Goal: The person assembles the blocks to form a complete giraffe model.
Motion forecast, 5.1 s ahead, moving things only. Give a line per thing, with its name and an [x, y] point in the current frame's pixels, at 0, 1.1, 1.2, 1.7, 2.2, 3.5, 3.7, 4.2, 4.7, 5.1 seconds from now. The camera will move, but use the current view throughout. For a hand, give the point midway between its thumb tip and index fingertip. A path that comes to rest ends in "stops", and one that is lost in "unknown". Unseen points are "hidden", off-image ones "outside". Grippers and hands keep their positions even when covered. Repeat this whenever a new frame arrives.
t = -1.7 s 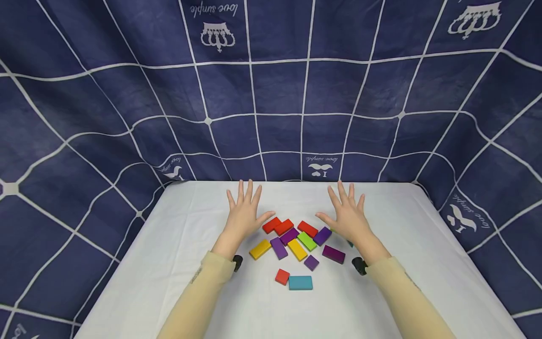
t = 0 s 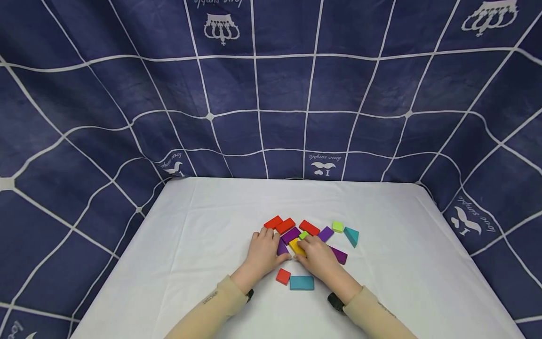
violet rectangular block: [282, 248] [287, 255] [288, 255] [290, 254] stops
yellow rectangular block: [297, 247] [311, 249] [311, 249] [312, 252] [311, 254] stops
teal rectangular block: [302, 282] [302, 282] [302, 282] [302, 282] [302, 282] [302, 282] [302, 282] [303, 282] [294, 280] [292, 274]
left hand: [281, 249] [286, 260] [286, 260] [289, 260] [292, 260] [292, 263] [293, 262] [302, 287] [292, 286] [290, 278]
right hand: [293, 254] [310, 256] [311, 256] [312, 256] [311, 258] stops

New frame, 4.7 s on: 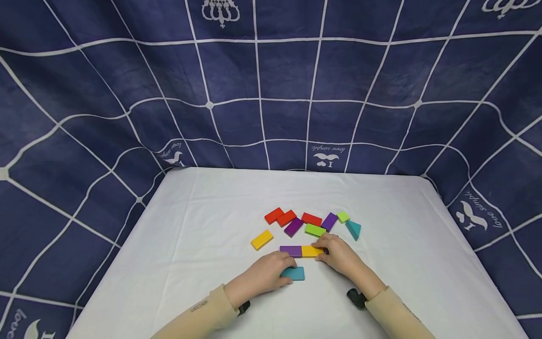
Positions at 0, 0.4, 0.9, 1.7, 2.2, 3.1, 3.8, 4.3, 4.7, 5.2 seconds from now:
lime green rectangular block: [315, 230] [315, 230] [315, 230] [315, 230] [315, 230] [312, 229] [316, 230] [312, 253] [315, 267] [314, 266]
left hand: [293, 279] [290, 272] [292, 267] stops
right hand: [312, 255] [312, 255] [312, 255] [311, 256] [311, 256] [312, 241] [318, 235] [313, 259] [316, 273] [315, 272]

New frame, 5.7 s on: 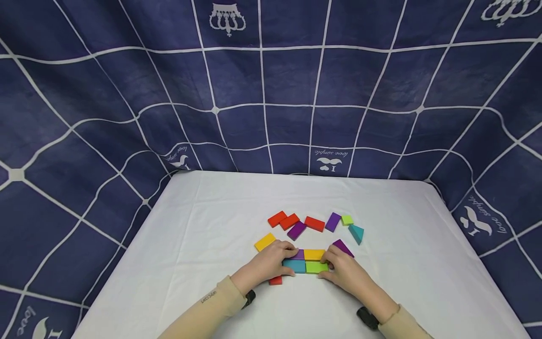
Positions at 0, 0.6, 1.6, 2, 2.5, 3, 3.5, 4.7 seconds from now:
dark purple rectangular block: [296, 230] [296, 230] [296, 230] [296, 230] [298, 228] [300, 230] [294, 245] [295, 302]
left hand: [295, 266] [295, 266] [296, 266] [296, 263] [294, 235] [295, 234] [292, 250] [294, 297]

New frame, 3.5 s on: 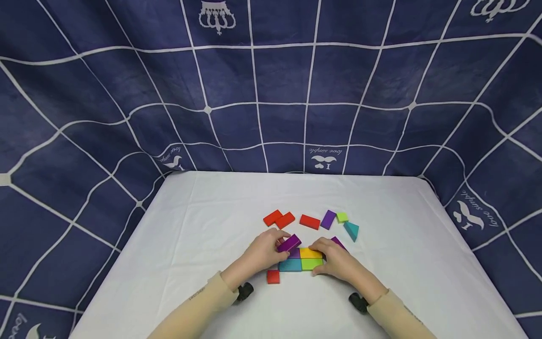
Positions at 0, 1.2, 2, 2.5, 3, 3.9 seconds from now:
dark purple rectangular block: [289, 244] [291, 301] [284, 295] [283, 289] [283, 285] [283, 283]
left hand: [287, 249] [289, 296] [287, 303] [281, 298] [280, 295] [281, 292]

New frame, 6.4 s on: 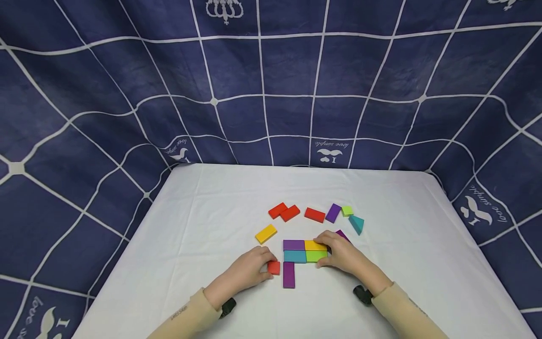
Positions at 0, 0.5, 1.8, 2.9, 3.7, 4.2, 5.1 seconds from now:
small red square block: [274, 267] [283, 287] [289, 296] stops
yellow rectangular block: [266, 234] [266, 234] [266, 234] [266, 234] [266, 234] [268, 233] [270, 246]
left hand: [272, 274] [281, 295] [293, 300] [289, 272] unknown

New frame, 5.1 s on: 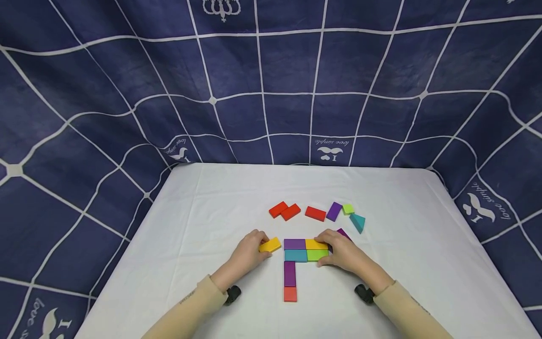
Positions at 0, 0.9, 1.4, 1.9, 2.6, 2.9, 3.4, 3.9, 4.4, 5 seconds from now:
left hand: [267, 252] [270, 257] [270, 257] [278, 240] [288, 245] [288, 240] [290, 268] [292, 274] unknown
right hand: [313, 255] [313, 255] [313, 255] [313, 255] [313, 255] [313, 255] [313, 255] [313, 255] [312, 249] [297, 212]

